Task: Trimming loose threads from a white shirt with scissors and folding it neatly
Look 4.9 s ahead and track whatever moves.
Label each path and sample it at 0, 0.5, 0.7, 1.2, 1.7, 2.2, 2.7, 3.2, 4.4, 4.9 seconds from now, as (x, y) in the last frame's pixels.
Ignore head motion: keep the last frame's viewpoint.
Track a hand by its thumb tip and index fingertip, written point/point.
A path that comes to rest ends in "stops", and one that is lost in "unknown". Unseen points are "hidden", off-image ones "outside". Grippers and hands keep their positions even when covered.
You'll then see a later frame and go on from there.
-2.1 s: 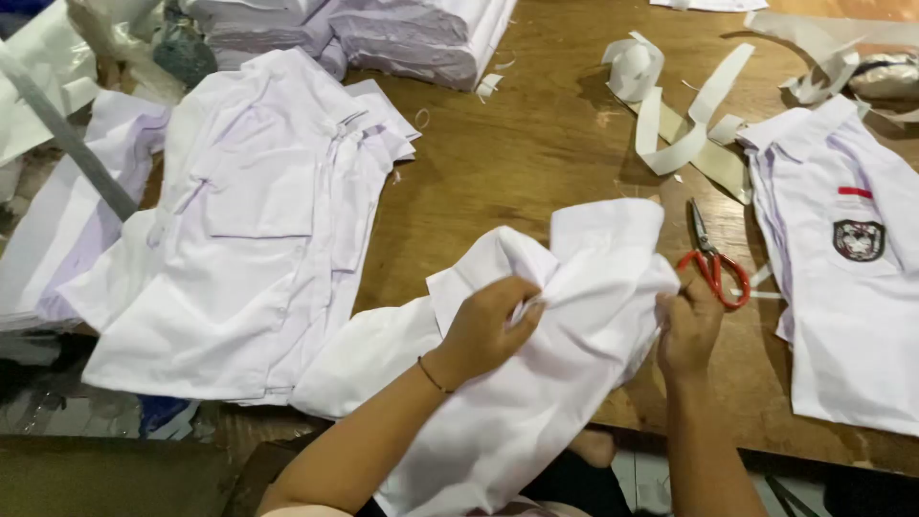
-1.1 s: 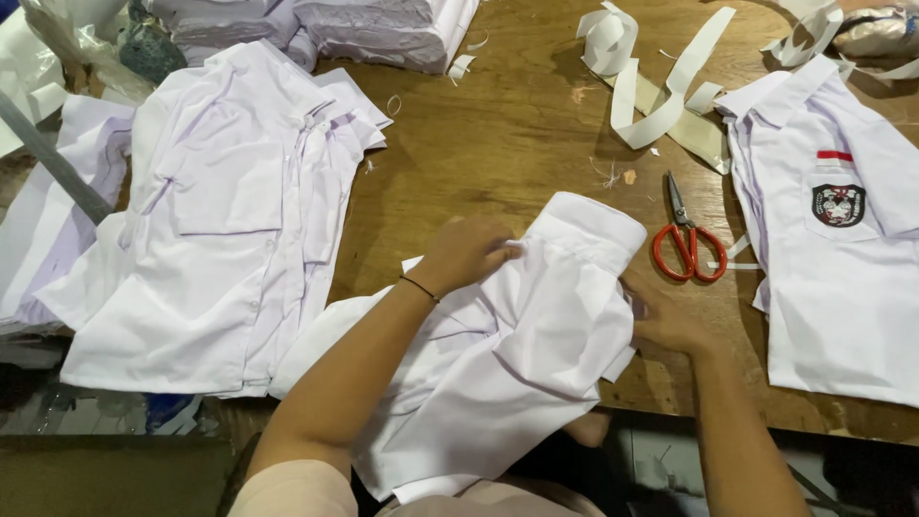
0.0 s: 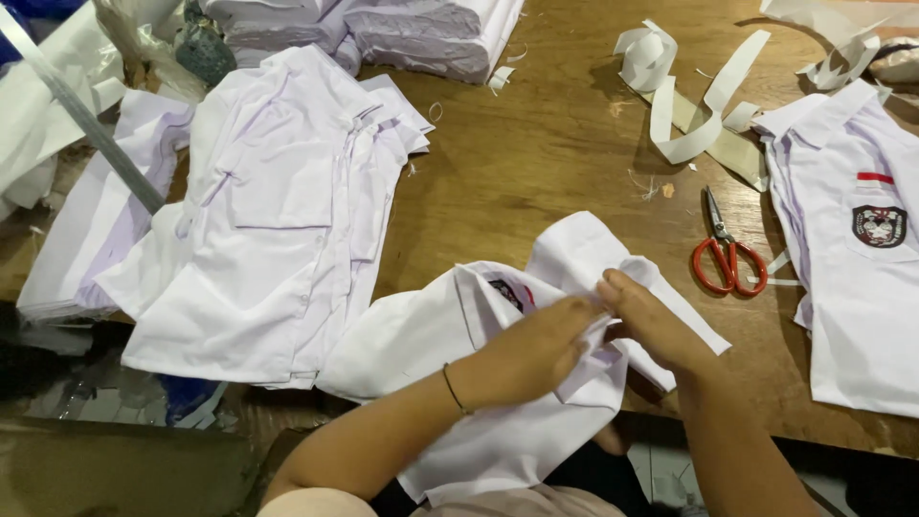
white collared shirt with badge: (524, 366) (550, 387) (574, 395) (660, 394) (562, 321) (554, 330) (559, 323) (566, 320) (561, 312) (557, 315)
left hand: (594, 341)/(615, 309) (516, 236)/(537, 220) (558, 303)/(602, 257) (528, 275)/(524, 276) (479, 209)/(482, 202) (504, 259)/(477, 230) (494, 300)/(495, 280) (564, 289)/(548, 264) (538, 220)/(542, 222) (528, 228)/(532, 232)
right hand: (610, 294)/(592, 288) (693, 357)/(687, 350) (722, 379)/(734, 379) outside/(917, 349) (681, 193)/(675, 187) (640, 231)/(658, 216) (632, 324)/(639, 314) (637, 325)/(641, 326) (679, 309)/(690, 313) (707, 280)/(719, 295)

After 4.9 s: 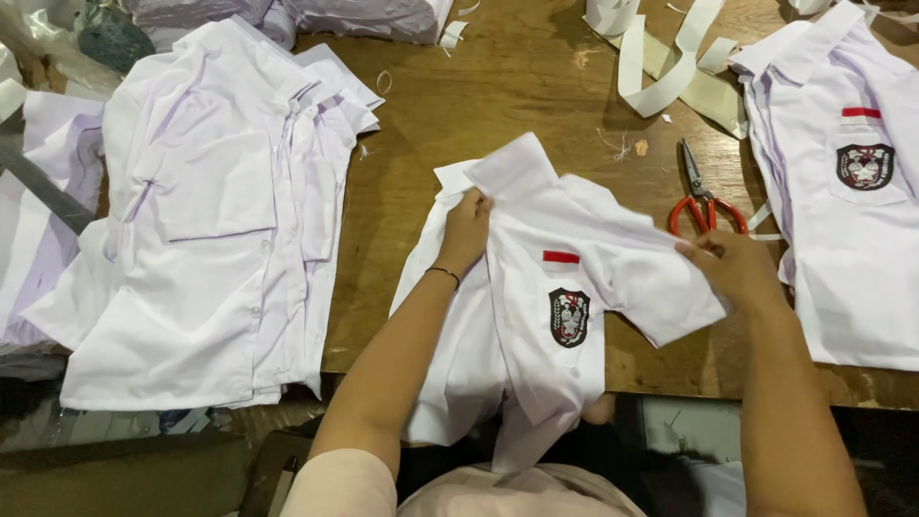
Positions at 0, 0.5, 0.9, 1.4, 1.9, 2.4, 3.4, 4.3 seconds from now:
left hand: (485, 204)/(490, 208) (504, 235)/(487, 215) (497, 289)/(500, 270) (496, 212)/(477, 190) (519, 173)/(525, 173) (517, 182)/(521, 180) (494, 189)/(489, 178) (526, 272)/(528, 245)
right hand: (678, 244)/(692, 257) (592, 202)/(607, 190) (554, 184)/(567, 179) (547, 178)/(554, 166) (532, 179)/(537, 160) (529, 174)/(532, 168) (604, 134)/(584, 130) (599, 223)/(568, 231)

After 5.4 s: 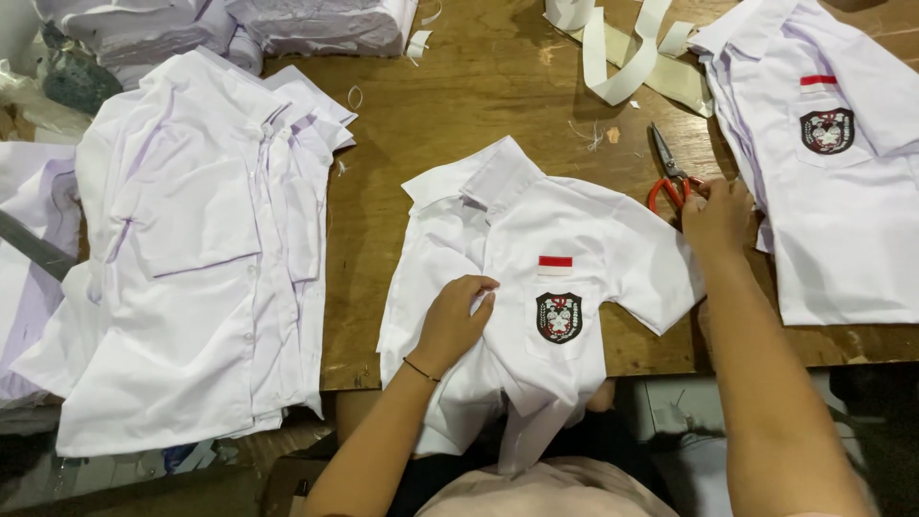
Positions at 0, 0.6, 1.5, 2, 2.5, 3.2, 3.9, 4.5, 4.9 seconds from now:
white collared shirt with badge: (514, 294) (508, 286) (508, 286) (501, 287) (497, 275) (506, 274) stops
red-handled scissors: (673, 177) (676, 178) (573, 197) (522, 246) (525, 248) (525, 249) (586, 244) (558, 291) (554, 288)
left hand: (491, 296)/(497, 287) (680, 213)/(674, 208) (579, 255)/(565, 213) (489, 287)/(487, 265) (486, 280)/(482, 260) (509, 281)/(496, 259) (497, 274)/(483, 255) (497, 267)/(493, 238) (493, 262)/(488, 238)
right hand: (690, 200)/(706, 192) (692, 193)/(701, 197) (577, 232)/(601, 210) (528, 274)/(549, 260) (529, 277)/(551, 262) (525, 279)/(544, 263) (572, 272)/(591, 260) (567, 326)/(587, 292) (563, 315)/(585, 286)

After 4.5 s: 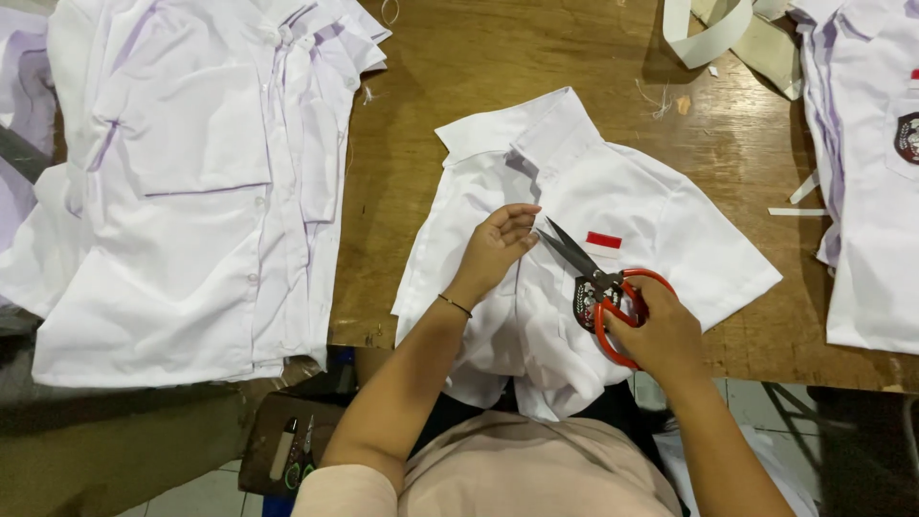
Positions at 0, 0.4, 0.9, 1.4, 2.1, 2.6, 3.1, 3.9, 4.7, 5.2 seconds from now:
red-handled scissors: (600, 280) (596, 275) (597, 277) (598, 277) (603, 275) (630, 249) (604, 181) (611, 208) (604, 210) (602, 211)
left hand: (534, 241)/(534, 208) (532, 237)/(530, 208) (533, 238)/(530, 209) (532, 237)/(527, 207) (532, 238)/(525, 214) (533, 273)/(518, 216) (526, 210)/(514, 176) (539, 180)/(534, 146) (536, 167)/(535, 146) (528, 159)/(530, 160)
right hand: (600, 317)/(628, 283) (596, 303)/(626, 276) (597, 304)/(625, 280) (598, 302)/(625, 280) (606, 304)/(628, 278) (602, 273)/(627, 274) (596, 206)/(616, 207) (619, 230)/(639, 216) (614, 231)/(632, 208) (615, 232)/(629, 212)

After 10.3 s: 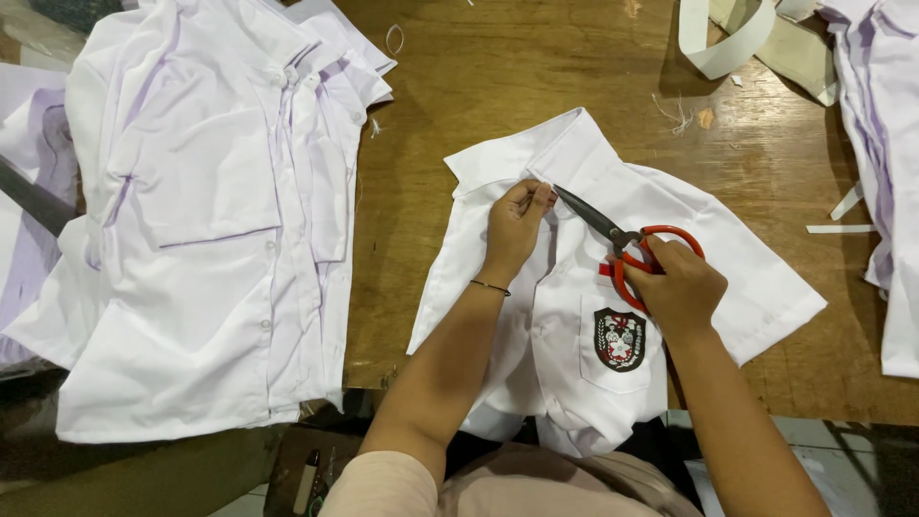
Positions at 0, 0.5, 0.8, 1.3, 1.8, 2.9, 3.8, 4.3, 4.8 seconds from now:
white collared shirt with badge: (567, 279) (567, 279) (567, 279) (567, 277) (567, 279) (567, 278) (565, 307) (565, 317) (567, 325)
red-handled scissors: (620, 238) (621, 239) (628, 236) (621, 236) (622, 237) (639, 232) (643, 318) (635, 375) (647, 371)
left hand: (545, 185)/(552, 192) (546, 184)/(553, 192) (541, 185)/(537, 181) (546, 193)/(523, 169) (553, 197)/(530, 173) (545, 189)/(546, 179) (550, 352)/(532, 308) (553, 364)/(532, 326) (552, 366)/(542, 339)
right hand: (622, 258)/(646, 241) (621, 258)/(649, 244) (626, 257)/(652, 241) (627, 255)/(651, 238) (628, 252)/(650, 239) (640, 256)/(664, 236) (647, 360)/(654, 327) (644, 401)/(654, 380) (657, 396)/(666, 380)

